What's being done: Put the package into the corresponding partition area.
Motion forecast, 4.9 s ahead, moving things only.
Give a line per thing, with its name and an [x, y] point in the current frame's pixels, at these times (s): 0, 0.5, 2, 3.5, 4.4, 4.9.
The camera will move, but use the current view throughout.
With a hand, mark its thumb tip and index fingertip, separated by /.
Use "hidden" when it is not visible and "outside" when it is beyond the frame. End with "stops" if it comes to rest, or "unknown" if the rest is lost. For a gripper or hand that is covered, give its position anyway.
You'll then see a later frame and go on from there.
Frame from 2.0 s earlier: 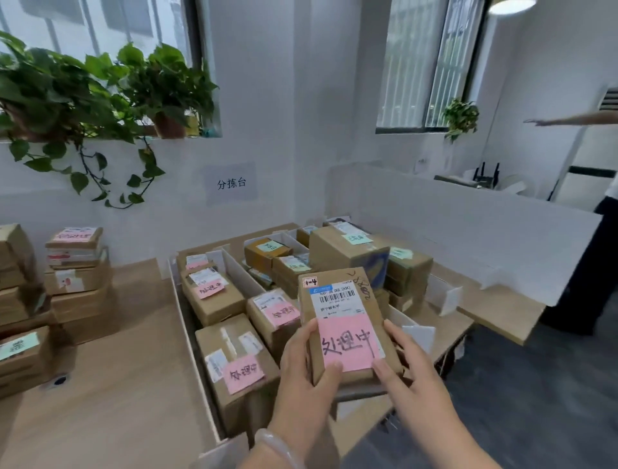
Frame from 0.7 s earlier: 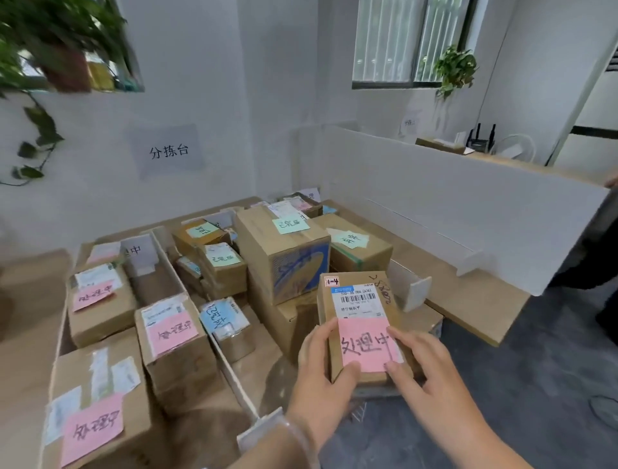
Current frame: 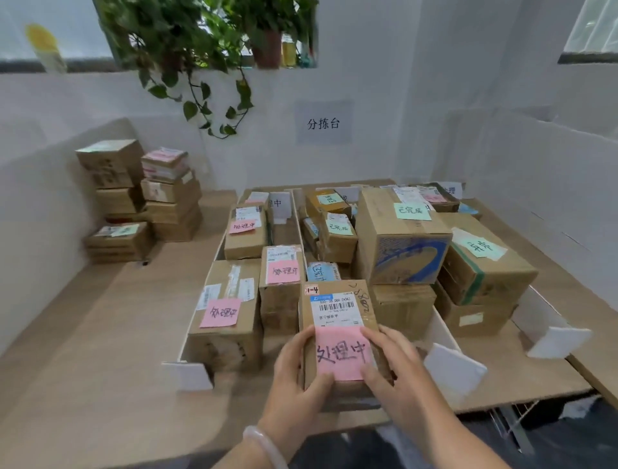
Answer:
cardboard box with pink 处理中 note and blue-striped label: [339, 338] [262, 314] [231, 267] stops
small cardboard box with pink 待处理 note: [165, 163] [165, 163] [165, 163] [152, 159] [230, 235] [546, 450]
left hand: [334, 375]/[317, 328] [242, 346]/[231, 307] [97, 244]/[86, 221] [134, 154]/[129, 140] [197, 247]/[189, 206] outside/[527, 422]
right hand: [358, 361]/[360, 327] [271, 343]/[273, 304] [119, 239]/[129, 211] [152, 158]/[156, 148] [199, 266]/[220, 226] outside

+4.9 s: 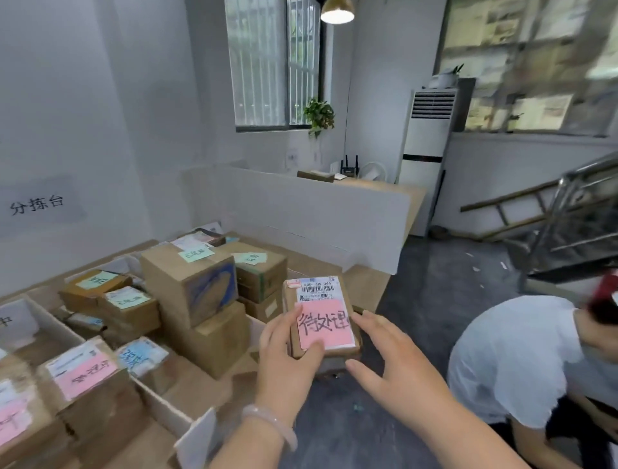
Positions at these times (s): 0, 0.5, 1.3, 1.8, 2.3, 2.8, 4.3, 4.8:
small cardboard box with pink 待处理 note: [322, 319] [353, 273] [316, 226] [287, 215] [237, 212] [236, 216] hidden hidden
left hand: [317, 343]/[307, 306] [351, 285]/[344, 262] [317, 235]/[308, 224] [284, 228]/[274, 220] [235, 219]/[225, 216] [236, 222]/[225, 220] [142, 438]/[61, 467] outside
right hand: [348, 362]/[352, 308] [370, 293]/[374, 264] [330, 233]/[328, 217] [313, 216]/[304, 209] [277, 216]/[268, 210] [274, 214]/[264, 208] [173, 393]/[107, 363] outside

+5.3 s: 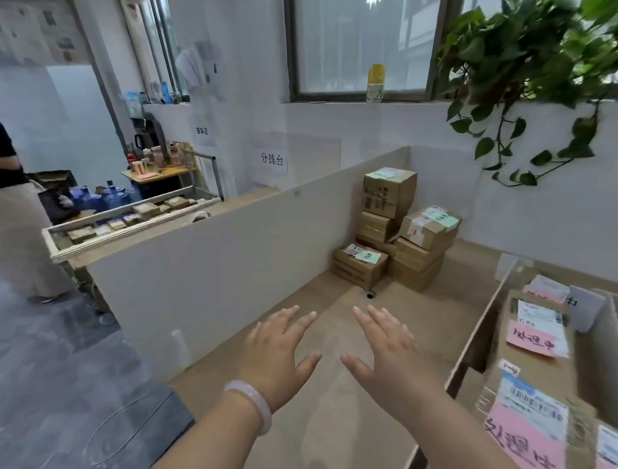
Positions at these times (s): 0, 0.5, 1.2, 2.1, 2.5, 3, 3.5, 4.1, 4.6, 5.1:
flat white-taped box with green 待处理 note: [430, 227] [430, 227] [430, 227] [418, 223] [420, 255] [499, 340] hidden hidden hidden hidden
left hand: [319, 352]/[313, 307] [331, 271]/[336, 251] [406, 222]/[410, 206] [400, 222]/[403, 209] [382, 230]/[392, 214] [440, 324]/[444, 264] unknown
right hand: [343, 346]/[357, 299] [331, 274]/[356, 254] [419, 231]/[438, 222] [416, 231]/[432, 222] [439, 258]/[470, 260] [523, 373]/outside unknown

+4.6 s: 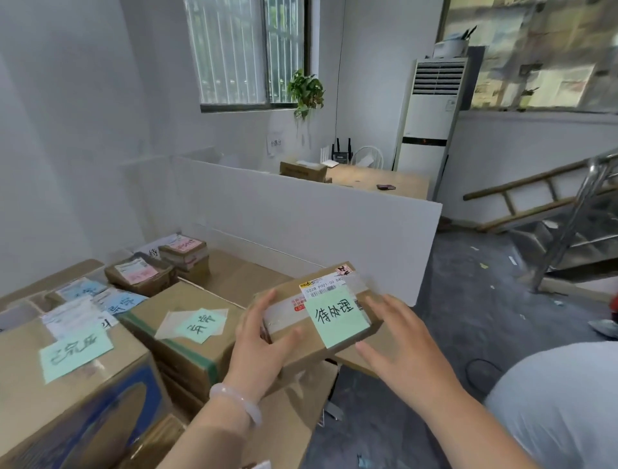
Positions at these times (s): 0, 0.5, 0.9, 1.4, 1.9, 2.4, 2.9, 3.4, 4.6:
flat white-taped box with green 待处理 note: [317, 317] [289, 256] [273, 255] [239, 261] [228, 272] [217, 269] [224, 271] [224, 271] hidden
left hand: [303, 331]/[279, 291] [282, 265]/[259, 246] [265, 261]/[243, 251] [234, 264]/[215, 257] [235, 279]/[213, 273] [225, 274]/[204, 269] [250, 266]/[232, 246] [179, 433]/[114, 425] unknown
right hand: [357, 343]/[368, 293] [315, 271]/[315, 242] [306, 251]/[299, 231] [281, 252]/[273, 236] [265, 256]/[256, 248] [264, 256]/[255, 247] [268, 254]/[249, 239] [222, 373]/[171, 326] unknown

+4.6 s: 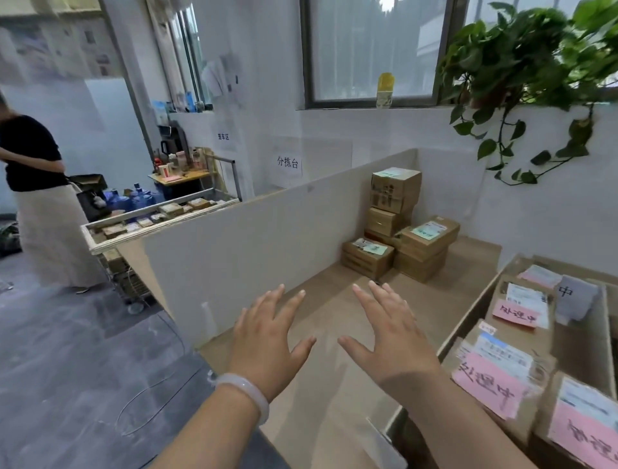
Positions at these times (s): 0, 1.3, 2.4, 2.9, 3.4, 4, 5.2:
larger printed cardboard box with green 待处理 note: [396, 190] [396, 190] [405, 194] [442, 210] outside hidden hidden
left hand: [314, 337]/[301, 297] [373, 187]/[367, 175] [379, 189]/[376, 172] [396, 208]/[397, 173] [571, 433]/[614, 319] unknown
right hand: [340, 328]/[357, 276] [378, 197]/[391, 184] [405, 200]/[410, 191] [431, 228]/[441, 210] outside unknown

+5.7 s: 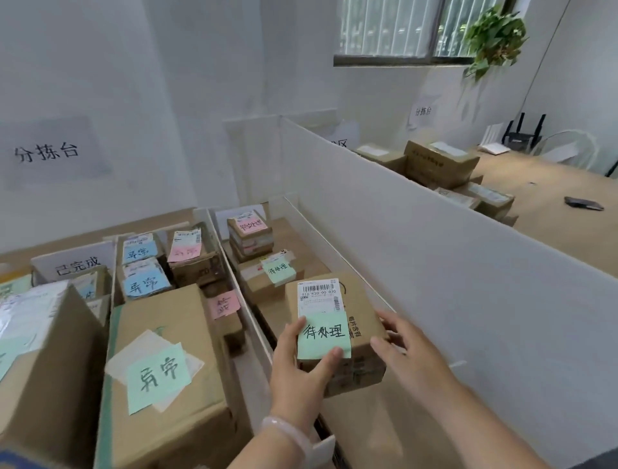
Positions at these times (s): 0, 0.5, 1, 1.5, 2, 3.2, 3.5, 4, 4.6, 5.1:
larger printed cardboard box with green 待处理 note: [334, 329] [302, 298] [296, 297] [294, 299] [294, 299] hidden hidden hidden hidden hidden
left hand: [343, 351]/[306, 317] [312, 309]/[286, 292] [300, 313]/[277, 298] [292, 295]/[268, 262] outside unknown
right hand: [373, 338]/[373, 309] [327, 297]/[329, 281] [332, 299]/[330, 278] [311, 306]/[299, 268] outside unknown

